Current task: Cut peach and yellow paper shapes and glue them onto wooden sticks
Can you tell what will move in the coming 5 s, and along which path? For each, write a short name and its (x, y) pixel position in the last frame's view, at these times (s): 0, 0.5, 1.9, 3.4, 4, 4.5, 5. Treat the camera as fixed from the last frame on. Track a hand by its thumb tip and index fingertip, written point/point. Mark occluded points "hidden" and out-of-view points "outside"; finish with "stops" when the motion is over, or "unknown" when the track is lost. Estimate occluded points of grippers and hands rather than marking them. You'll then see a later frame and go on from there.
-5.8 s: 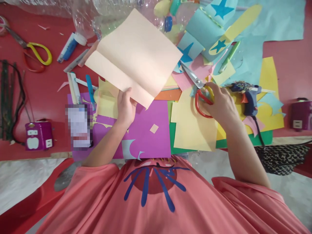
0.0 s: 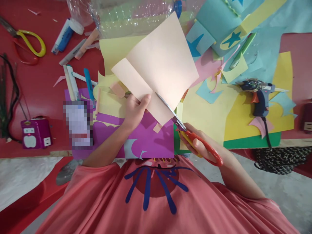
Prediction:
large peach paper sheet: (161, 66) (165, 73) (169, 81) (173, 85) (174, 87) (178, 94) (178, 94)
left hand: (143, 92)/(137, 98) (151, 99)/(147, 100) (146, 96)/(142, 100) (142, 93)/(139, 93) (144, 95)/(141, 95) (151, 100)/(148, 95) (152, 100)/(152, 90)
right hand: (185, 140)/(175, 138) (188, 139)/(175, 139) (188, 142)/(178, 142) (177, 140)/(169, 135) unknown

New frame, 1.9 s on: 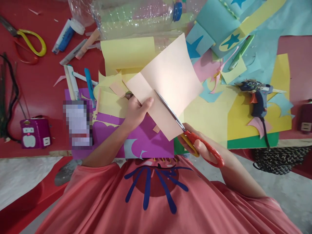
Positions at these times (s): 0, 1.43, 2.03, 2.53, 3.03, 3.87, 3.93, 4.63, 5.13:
scissors with red and yellow handles: (184, 130) (181, 129) (181, 129) (180, 129) (179, 128) (175, 127) (175, 127) (185, 119) (191, 114)
large peach paper sheet: (170, 81) (173, 85) (175, 87) (178, 93) (179, 94) (179, 94) (178, 94) (179, 96) (177, 113)
left hand: (147, 96)/(143, 100) (142, 93)/(139, 93) (145, 95)/(141, 95) (151, 100)/(148, 95) (152, 100)/(152, 90) (141, 90)/(132, 101) (141, 90)/(132, 101) (144, 92)/(134, 104) (144, 93)/(142, 97)
right hand: (187, 142)/(178, 141) (177, 139)/(169, 135) unknown

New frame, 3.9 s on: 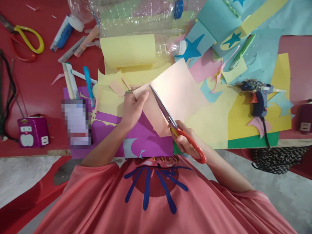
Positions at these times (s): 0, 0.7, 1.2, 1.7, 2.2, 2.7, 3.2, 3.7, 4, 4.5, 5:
scissors with red and yellow handles: (175, 127) (185, 118) (191, 113) (204, 106) (207, 96) stops
large peach paper sheet: (179, 93) (180, 95) (177, 113) stops
peach paper strip: hidden (155, 116) (156, 112) (156, 110) (157, 109) (158, 105) (158, 93) (160, 104) (158, 100) (157, 95) (167, 86)
left hand: (141, 89)/(132, 101) (144, 91)/(134, 103) (145, 92)/(142, 96) (143, 88)/(137, 98) (148, 89)/(143, 93) (153, 83)/(146, 88) (153, 82)/(146, 83) (149, 85)/(152, 87) (150, 83)/(151, 86) (158, 97)/(156, 88) (151, 90)/(147, 80)

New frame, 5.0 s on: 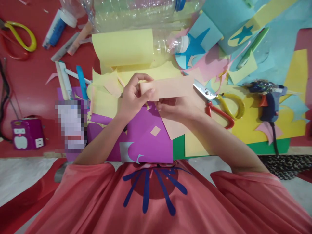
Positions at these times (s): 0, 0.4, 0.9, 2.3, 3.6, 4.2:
peach paper strip: (167, 88) (171, 89) (179, 93) (181, 93) (181, 93) (183, 92)
left hand: (149, 91)/(145, 81) (150, 92)/(148, 84) (156, 97)/(151, 88) (152, 92)/(151, 84) (145, 88)/(143, 78) (148, 91)/(146, 78)
right hand: (147, 104)/(149, 96) (158, 86)/(163, 96) unknown

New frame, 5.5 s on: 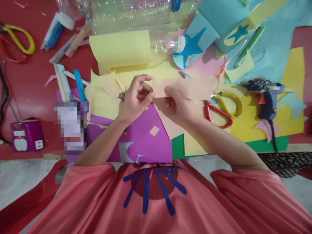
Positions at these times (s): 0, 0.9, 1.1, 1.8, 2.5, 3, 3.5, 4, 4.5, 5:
scissors with red and yellow handles: (213, 99) (213, 99) (213, 99) (213, 99) (213, 99) (213, 99) (213, 99) (211, 99) (208, 101) (219, 105)
peach paper strip: (184, 88) (183, 89) (183, 89) (182, 90) (180, 77) (173, 81) (166, 79) (159, 74) (155, 72) (162, 71)
left hand: (149, 93)/(146, 79) (152, 97)/(148, 73) (151, 97)/(147, 70) (148, 94)/(150, 78) (152, 97)/(155, 83) (156, 102)/(153, 106) (156, 102)/(156, 91) (154, 103)/(155, 84) (153, 102)/(150, 82) (154, 108)/(155, 86)

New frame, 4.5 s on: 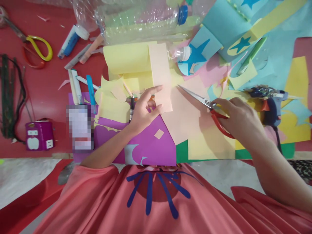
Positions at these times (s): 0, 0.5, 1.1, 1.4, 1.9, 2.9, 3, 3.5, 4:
scissors with red and yellow handles: (212, 106) (223, 110) (212, 114) (211, 114) (212, 114) (212, 115) (211, 115) (208, 113) (205, 108)
peach paper strip: (161, 78) (168, 77) (177, 84) (177, 84) (177, 84) (177, 84) (177, 84) (167, 77) (165, 77)
left hand: (159, 106)/(156, 87) (160, 112)/(161, 91) (162, 115)/(169, 97) (163, 115)/(168, 97) (161, 114)/(169, 97) (162, 114)/(169, 97) (161, 115)/(169, 98) (159, 107)/(163, 89) (156, 100)/(160, 93)
right hand: (208, 109)/(203, 103) (211, 122)/(210, 107) (200, 124)/(195, 110) (200, 125)/(195, 110) (200, 124)/(196, 112) (200, 126)/(196, 114) (199, 126)/(196, 114) (194, 121)/(196, 111) (205, 112)/(203, 102)

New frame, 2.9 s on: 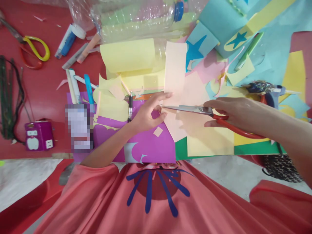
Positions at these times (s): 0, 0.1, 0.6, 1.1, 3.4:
scissors with red and yellow handles: (210, 111) (209, 111) (206, 110) (204, 105) (217, 109)
peach paper strip: (175, 81) (174, 81) (164, 74) (163, 74) hidden
plastic bottle wrapped in yellow paper: (141, 55) (141, 55) (141, 55) (141, 55) (142, 87)
left hand: (160, 112)/(167, 95) (160, 112)/(167, 95) (157, 104)/(161, 87) (154, 98)/(158, 90) (141, 99)/(135, 78)
right hand: (198, 122)/(195, 111) (197, 122)/(194, 111) (192, 118)/(195, 109) (203, 109)/(201, 99) (181, 94)/(180, 101)

